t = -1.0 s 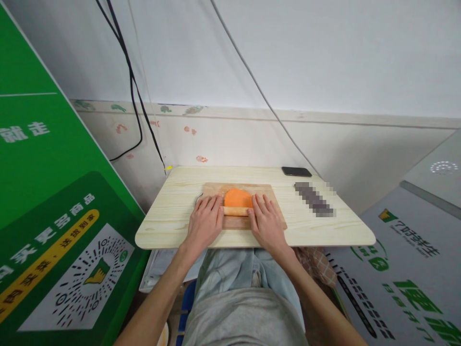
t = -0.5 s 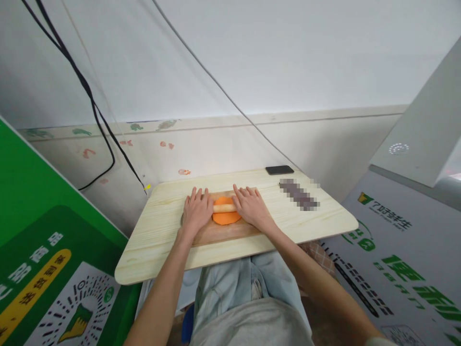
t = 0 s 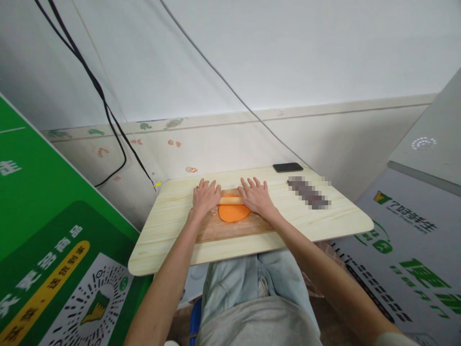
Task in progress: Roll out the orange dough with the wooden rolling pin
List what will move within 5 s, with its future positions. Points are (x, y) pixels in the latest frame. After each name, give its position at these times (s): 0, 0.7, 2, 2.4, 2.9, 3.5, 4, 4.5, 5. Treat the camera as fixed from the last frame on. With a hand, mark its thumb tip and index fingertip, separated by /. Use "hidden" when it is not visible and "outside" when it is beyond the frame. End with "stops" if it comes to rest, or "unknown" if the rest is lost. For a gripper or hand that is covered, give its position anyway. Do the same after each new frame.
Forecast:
wooden rolling pin: (230, 201) (230, 205) (229, 200) (231, 196) (232, 182) (238, 176) stops
left hand: (218, 187)/(215, 182) (216, 192)/(216, 189) (210, 189)/(213, 193) (217, 192)/(215, 188) (218, 191)/(217, 186) (235, 219)/(237, 194) stops
right hand: (239, 188)/(242, 178) (241, 196)/(244, 184) (238, 192)/(241, 183) (238, 189)/(239, 193) (241, 189)/(241, 186) (246, 184)/(247, 181) stops

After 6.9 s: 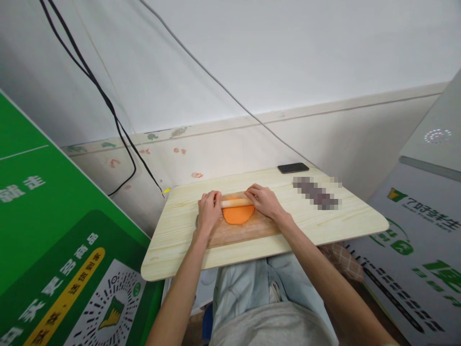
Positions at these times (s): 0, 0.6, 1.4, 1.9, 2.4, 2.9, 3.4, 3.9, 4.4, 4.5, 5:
wooden rolling pin: (236, 203) (235, 204) (237, 210) (237, 217) (237, 219) (235, 201) (235, 200) (236, 206) (233, 199) (233, 199) (237, 207)
left hand: (218, 194)/(222, 197) (215, 193)/(220, 195) (220, 203)/(219, 196) (219, 214)/(220, 205) (219, 217)/(220, 205) (219, 188)/(217, 183) (219, 190)/(220, 189) (222, 196)/(223, 195) (217, 190)/(219, 191) (218, 190)/(219, 192) (221, 197)/(219, 202)
right hand: (247, 192)/(245, 197) (247, 189)/(248, 197) (251, 199)/(251, 191) (252, 210)/(252, 200) (253, 212)/(250, 201) (245, 186)/(246, 186) (245, 186)/(245, 184) (248, 195)/(248, 187) (241, 186)/(244, 184) (241, 186)/(244, 182) (250, 195)/(247, 187)

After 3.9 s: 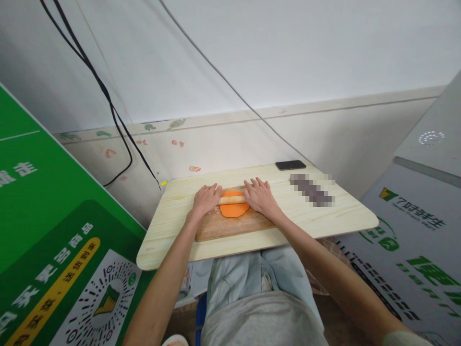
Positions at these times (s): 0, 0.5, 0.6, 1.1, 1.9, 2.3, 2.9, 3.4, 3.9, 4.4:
right hand: (246, 190)/(245, 181) (239, 181)/(242, 179) (239, 180)/(241, 177) (247, 189)/(245, 182) (242, 184)/(244, 180) (241, 181)/(242, 175) (251, 193)/(250, 184) (246, 184)/(245, 179) (247, 187)/(246, 183) (248, 188)/(247, 184)

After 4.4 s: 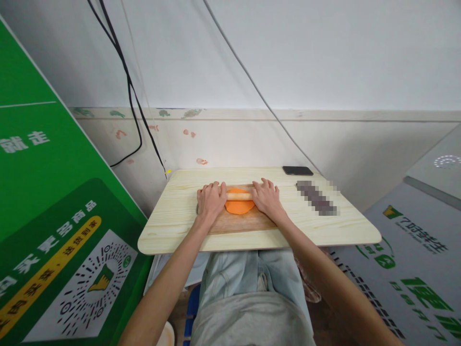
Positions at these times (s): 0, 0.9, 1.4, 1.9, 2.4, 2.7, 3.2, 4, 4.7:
wooden rolling pin: (238, 196) (238, 197) (239, 203) (240, 210) (240, 201) (238, 194) (238, 189) (238, 201) (237, 190)
left hand: (223, 184)/(220, 189) (223, 184)/(221, 189) (222, 189)/(222, 194) (221, 201)/(222, 194) (223, 189)/(221, 177) (223, 178)/(218, 169) (223, 170)/(221, 169) (224, 191)/(223, 183) (219, 185)/(215, 176)
right hand: (254, 188)/(253, 183) (254, 189)/(254, 180) (257, 198)/(256, 188) (258, 208)/(257, 194) (255, 194)/(255, 185) (252, 182)/(251, 185) (252, 177)/(251, 181) (251, 195)/(249, 190) (250, 194)/(249, 191)

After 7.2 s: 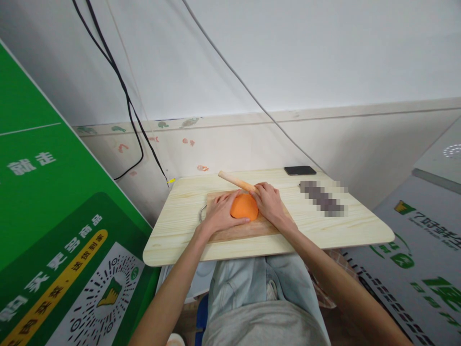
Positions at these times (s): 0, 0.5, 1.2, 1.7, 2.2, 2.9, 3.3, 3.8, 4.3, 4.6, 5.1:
wooden rolling pin: (242, 184) (242, 186) (240, 192) (240, 199) (241, 202) (240, 214) (240, 217) (240, 215) (240, 203) (241, 209) (239, 210)
left hand: (247, 217)/(241, 191) (246, 218)/(242, 192) (223, 192)/(221, 186) (223, 193)/(223, 187) (225, 189)/(225, 184) (224, 208)/(227, 199) (224, 213)/(228, 203) (223, 208)/(227, 195) (231, 191)/(226, 185) (231, 201)/(228, 194) (227, 201)/(228, 194)
right hand: (253, 190)/(252, 189) (253, 191)/(252, 190) (251, 195)/(251, 194) (256, 191)/(253, 191) (253, 192)/(252, 183) (256, 210)/(252, 199) (256, 217)/(252, 205) (255, 210)/(251, 202) (251, 191)/(252, 185) (252, 201)/(253, 193) (250, 205)/(252, 194)

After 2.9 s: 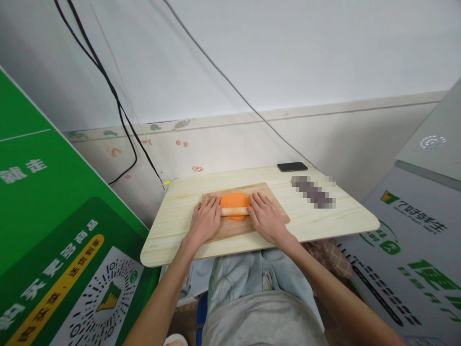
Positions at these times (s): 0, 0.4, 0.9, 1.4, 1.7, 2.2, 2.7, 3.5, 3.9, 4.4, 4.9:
wooden rolling pin: (235, 211) (234, 214) (234, 212) (235, 201) (235, 207) (233, 208) (230, 201) (230, 199) (228, 210) (230, 197) (230, 197)
left hand: (218, 206)/(221, 198) (218, 211)/(223, 202) (218, 206)/(221, 194) (226, 190)/(221, 184) (226, 199)/(223, 193) (222, 199)/(222, 193) (219, 188)/(220, 181) (221, 187)/(218, 180) (219, 206)/(217, 196) (221, 186)/(218, 179) (221, 188)/(218, 182)
right hand: (249, 207)/(246, 197) (250, 214)/(245, 202) (248, 207)/(244, 199) (244, 189)/(245, 183) (245, 198)/(246, 191) (244, 202)/(245, 191) (240, 194)/(240, 184) (234, 190)/(236, 181) (231, 206)/(232, 193) (230, 183)/(234, 178) (234, 183)/(237, 180)

